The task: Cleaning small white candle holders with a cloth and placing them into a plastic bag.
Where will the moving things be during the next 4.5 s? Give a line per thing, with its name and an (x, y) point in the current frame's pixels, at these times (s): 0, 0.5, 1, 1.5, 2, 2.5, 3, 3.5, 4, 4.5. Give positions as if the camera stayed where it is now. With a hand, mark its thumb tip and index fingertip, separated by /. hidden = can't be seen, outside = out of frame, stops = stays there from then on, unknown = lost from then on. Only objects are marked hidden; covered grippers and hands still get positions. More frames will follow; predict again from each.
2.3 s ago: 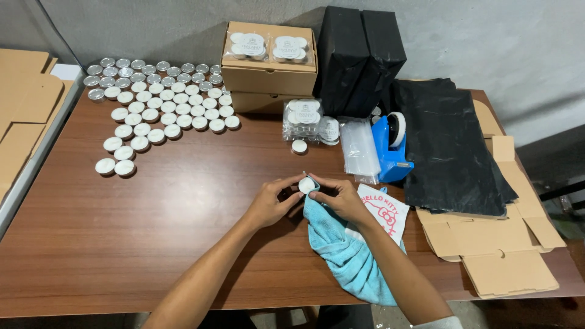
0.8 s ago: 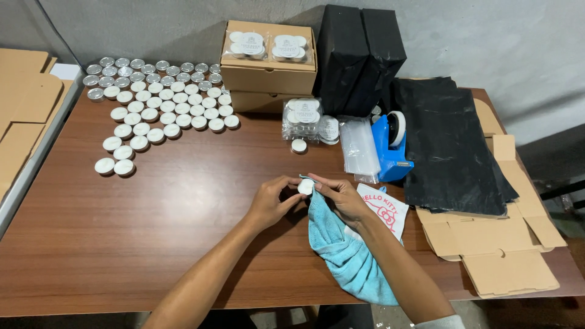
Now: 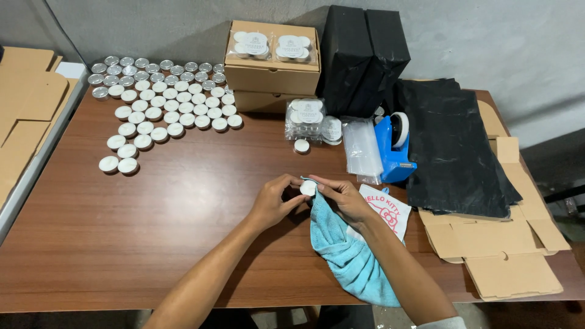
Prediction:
white tealight candle: (308, 188) (308, 188) (306, 183) (294, 176) (298, 158) stops
white tealight candle: (128, 166) (128, 166) (128, 166) (128, 166) (128, 166) (186, 171) (239, 175) (287, 179) (306, 187) (305, 187)
left hand: (307, 197)/(302, 184) (307, 197)/(300, 185) (306, 191)/(299, 181) (291, 188)/(285, 176) (293, 187)/(290, 180) (173, 147)/(141, 140) (237, 160)/(217, 143) (288, 188)/(278, 170) (305, 197)/(303, 181) (306, 198)/(302, 179)
right hand: (316, 186)/(310, 175) (315, 186)/(310, 174) (316, 181)/(312, 172) (314, 183)/(308, 175) (314, 184)/(307, 177) (312, 185)/(305, 176) (312, 187)/(306, 177) (316, 185)/(313, 174) (313, 191)/(307, 173) (314, 201)/(310, 179)

